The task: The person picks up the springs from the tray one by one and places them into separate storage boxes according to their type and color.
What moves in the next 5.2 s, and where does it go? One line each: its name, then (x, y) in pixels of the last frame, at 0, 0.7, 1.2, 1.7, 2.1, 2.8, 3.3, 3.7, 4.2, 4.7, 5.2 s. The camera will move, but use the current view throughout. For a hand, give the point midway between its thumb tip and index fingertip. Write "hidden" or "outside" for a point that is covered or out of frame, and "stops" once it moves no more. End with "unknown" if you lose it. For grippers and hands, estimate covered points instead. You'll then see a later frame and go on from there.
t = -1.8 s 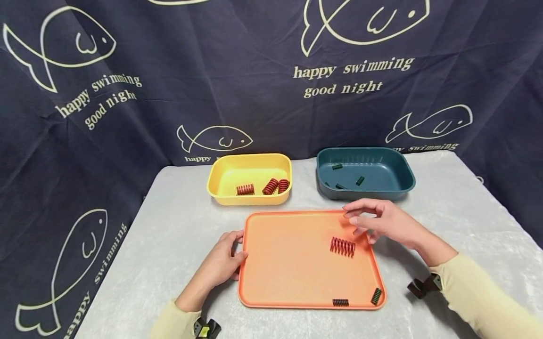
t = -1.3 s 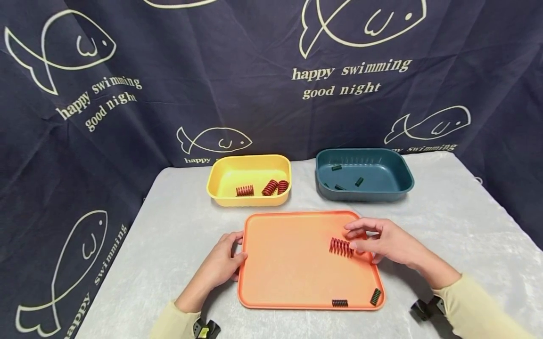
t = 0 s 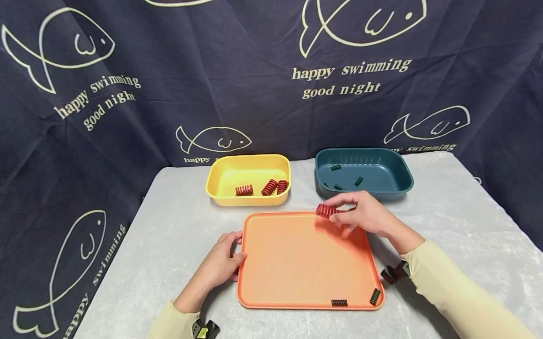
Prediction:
red coil spring: (327, 212) (294, 173) (272, 167) (256, 173) (257, 183) stops
right hand: (333, 214) (299, 174) (276, 168) (261, 175) (263, 179) (265, 170) (286, 178) (316, 207) (336, 245) (340, 287) (343, 306)

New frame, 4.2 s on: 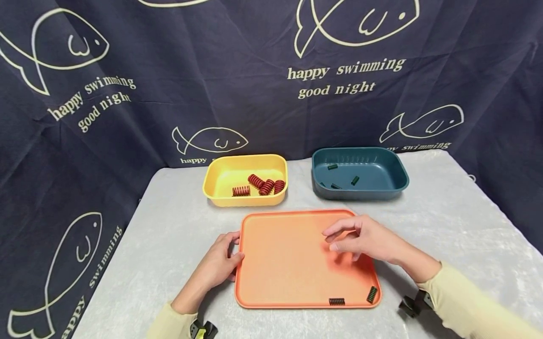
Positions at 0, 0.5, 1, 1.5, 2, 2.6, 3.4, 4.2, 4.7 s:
small dark green spring: (337, 301) (337, 301) (335, 302) (338, 279) (345, 229) (355, 181) (364, 179) (368, 173) (370, 168)
right hand: (333, 243) (336, 285) (339, 304) (341, 277) (351, 228) (357, 180) (360, 172) (359, 177) (363, 214)

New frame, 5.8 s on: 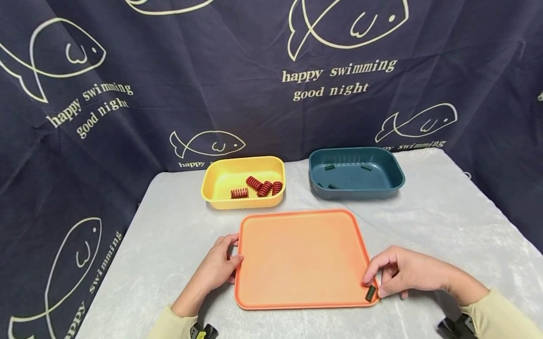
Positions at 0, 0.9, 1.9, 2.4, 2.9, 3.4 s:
small dark green spring: (371, 293) (369, 269) (361, 176) (354, 169) (351, 174) hidden
right hand: (380, 291) (375, 265) (367, 178) (360, 169) (359, 174) unknown

